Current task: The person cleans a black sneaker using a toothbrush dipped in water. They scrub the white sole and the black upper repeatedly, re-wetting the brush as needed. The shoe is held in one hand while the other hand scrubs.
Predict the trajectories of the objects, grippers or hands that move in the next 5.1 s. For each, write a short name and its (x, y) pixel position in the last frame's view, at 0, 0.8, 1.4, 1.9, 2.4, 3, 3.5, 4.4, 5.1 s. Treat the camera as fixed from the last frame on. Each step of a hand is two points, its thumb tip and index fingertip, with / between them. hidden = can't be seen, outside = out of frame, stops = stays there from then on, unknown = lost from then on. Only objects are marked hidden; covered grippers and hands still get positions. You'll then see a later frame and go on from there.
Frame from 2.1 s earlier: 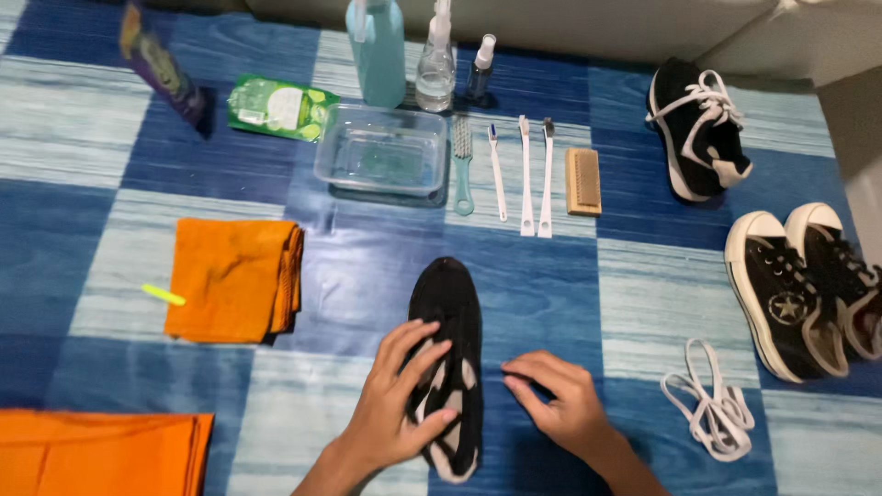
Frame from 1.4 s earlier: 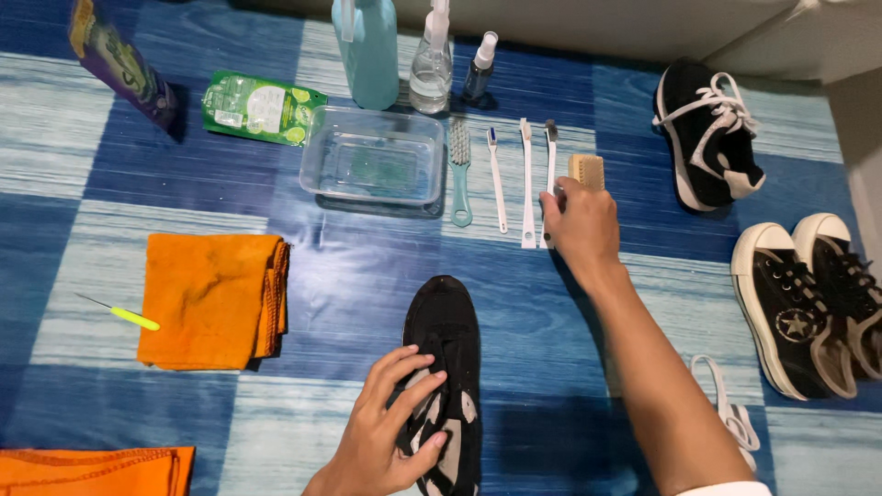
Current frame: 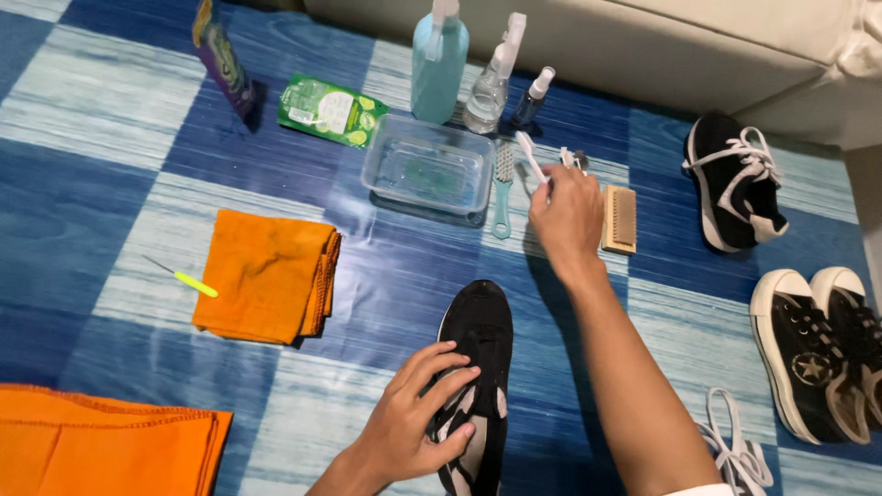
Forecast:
small white toothbrush: (537, 165) (445, 192) (453, 185) (468, 195) (448, 176) (482, 187) (471, 194) (442, 185) (448, 176)
right hand: (542, 190)/(542, 172) (459, 192)/(450, 184) (469, 187)/(462, 181) (482, 193)/(474, 192) (456, 181)/(446, 174) (487, 189)/(484, 188) (482, 194)/(476, 194) (449, 187)/(441, 182) (455, 184)/(444, 178)

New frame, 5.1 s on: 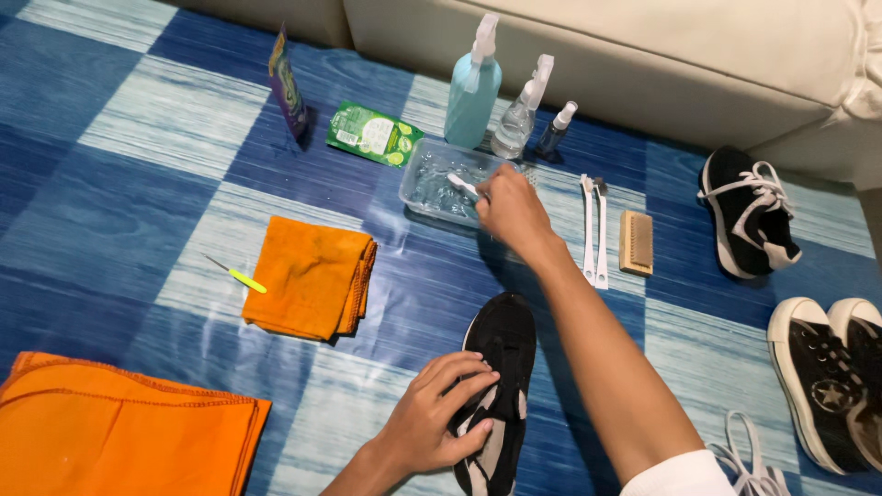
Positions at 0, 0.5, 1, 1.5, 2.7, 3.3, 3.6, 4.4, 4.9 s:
black laceless sneaker with white sole: (496, 393) (496, 393) (499, 398) (501, 406) (536, 370) (564, 383) (565, 384) (557, 375) (559, 379)
small white toothbrush: (480, 194) (484, 197) (506, 214) (520, 230) (610, 354) (626, 436) (617, 436) (597, 440) (630, 409)
left hand: (492, 417)/(496, 380) (493, 417)/(497, 382) (494, 419)/(497, 381) (493, 421)/(499, 386) (505, 393)/(508, 386) (523, 403)/(524, 409) (522, 398)/(523, 405) (511, 383)/(516, 386) (514, 384)/(518, 389)
right hand: (484, 203)/(474, 198) (494, 205)/(483, 197) (505, 211)/(502, 215) (536, 232)/(524, 223) (627, 373)/(611, 356) (648, 444)/(632, 434) (639, 443)/(626, 433) (617, 449)/(608, 437) (623, 423)/(627, 426)

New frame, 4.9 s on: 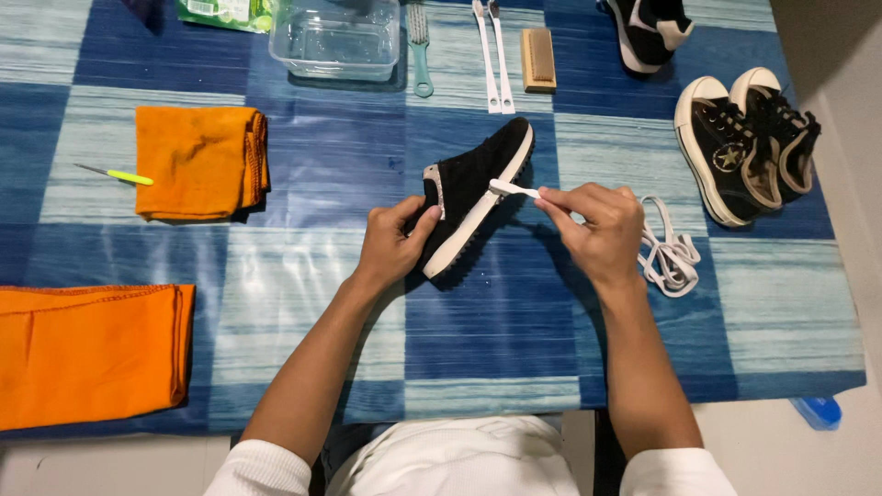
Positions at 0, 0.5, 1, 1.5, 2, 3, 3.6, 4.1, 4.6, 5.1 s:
small white toothbrush: (535, 194) (495, 229) (540, 190) (498, 231) (515, 219) (553, 188) (539, 201) (501, 244) (543, 196) (501, 231)
right hand: (531, 210)/(534, 211) (514, 222)/(510, 221) (536, 202)/(531, 202) (505, 222)/(507, 228) (519, 224)/(521, 229) (542, 203)/(542, 209) (536, 213)/(535, 217) (519, 232)/(520, 235) (541, 209)/(538, 211) (523, 227)/(510, 227)

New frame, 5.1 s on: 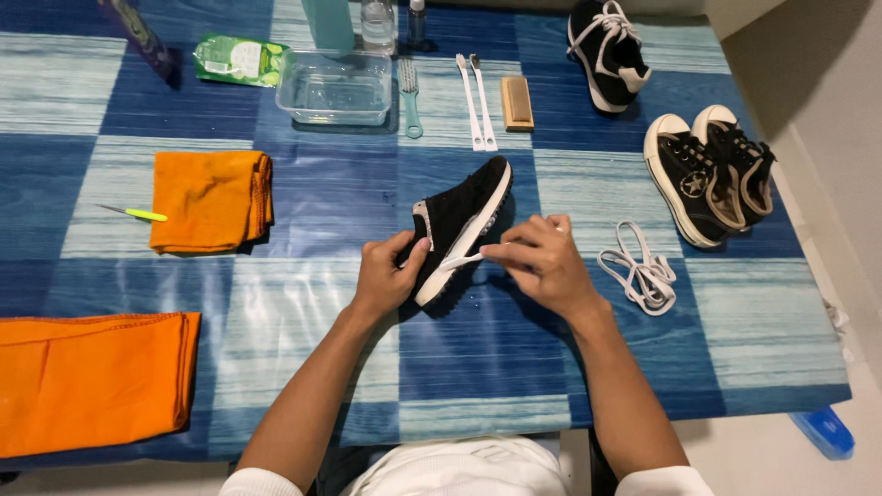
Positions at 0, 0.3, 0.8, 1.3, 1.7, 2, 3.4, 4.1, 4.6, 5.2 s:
black laceless sneaker with white sole: (459, 227) (459, 226) (459, 226) (459, 226) (460, 226) (459, 230) (440, 227) stops
small white toothbrush: (482, 255) (488, 248) (475, 259) (479, 259) (468, 276) (518, 228) (472, 246) (470, 250) (498, 221) (518, 203)
left hand: (424, 241)/(425, 252) (424, 239)/(425, 250) (423, 241)/(426, 249) (423, 241)/(425, 251) (422, 239)/(425, 252) (422, 241)/(424, 255) (409, 241)/(409, 240) stops
right hand: (503, 251)/(490, 252) (504, 246)/(494, 247) (487, 257)/(478, 258) (493, 257)/(486, 258) (482, 267)/(478, 269) (518, 234)/(512, 234) (488, 245)/(483, 247) (488, 248)/(478, 250) (503, 231)/(496, 231) (520, 210)/(516, 209)

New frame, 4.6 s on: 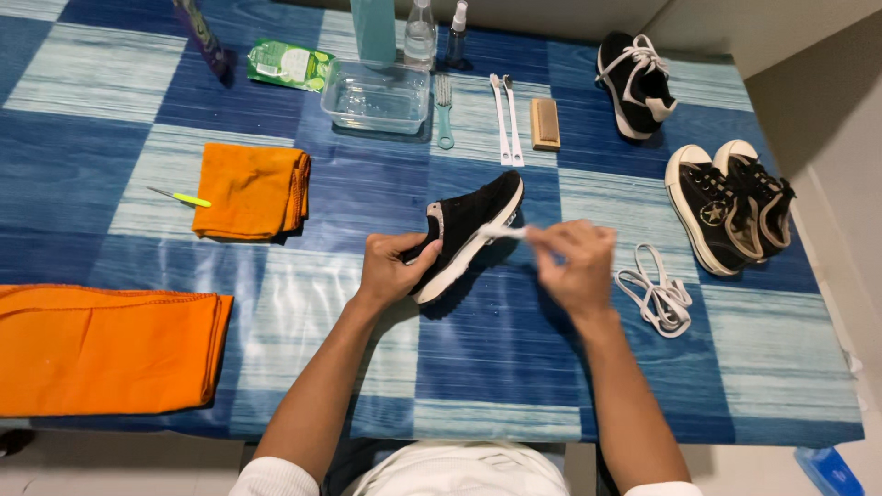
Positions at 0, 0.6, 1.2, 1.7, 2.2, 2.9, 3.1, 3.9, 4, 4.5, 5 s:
small white toothbrush: (525, 233) (546, 217) (496, 250) (494, 254) (495, 260) (522, 235) (496, 256) (486, 263) (488, 263) (514, 242) (515, 239)
right hand: (529, 244)/(523, 242) (547, 225)/(544, 223) (509, 250)/(503, 250) (504, 252)/(501, 255) (508, 258)/(505, 257) (524, 242)/(518, 242) (503, 254)/(500, 257) (499, 259)/(495, 262) (497, 262)/(493, 264) (514, 250)/(510, 250) (516, 252)/(510, 253)

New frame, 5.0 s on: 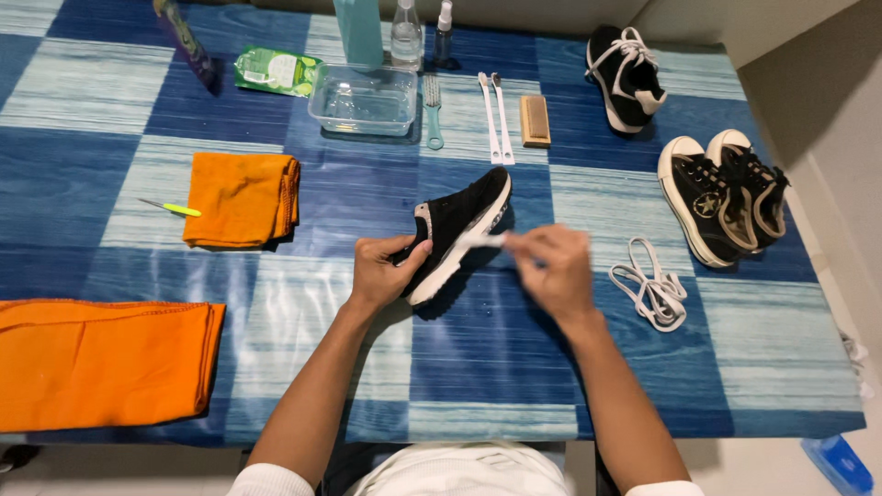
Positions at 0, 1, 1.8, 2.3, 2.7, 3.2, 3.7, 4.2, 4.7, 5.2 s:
black laceless sneaker with white sole: (458, 233) (458, 234) (459, 234) (455, 235) (443, 243) (440, 252) stops
small white toothbrush: (504, 240) (528, 222) (537, 213) (521, 228) (510, 245) (507, 246) (510, 242) (525, 232) (544, 217) (545, 218)
left hand: (427, 247)/(428, 245) (427, 247)/(429, 244) (427, 247)/(429, 244) (426, 248)/(426, 245) (416, 253)/(415, 243) (416, 265)/(413, 252) stops
right hand: (505, 252)/(500, 254) (527, 236)/(521, 236) (534, 225)/(532, 224) (524, 233)/(518, 233) (518, 244)/(515, 243) (512, 248)/(514, 244) (509, 243)/(515, 242) (521, 231)/(526, 231) (537, 219)/(543, 221) (539, 219)/(544, 222)

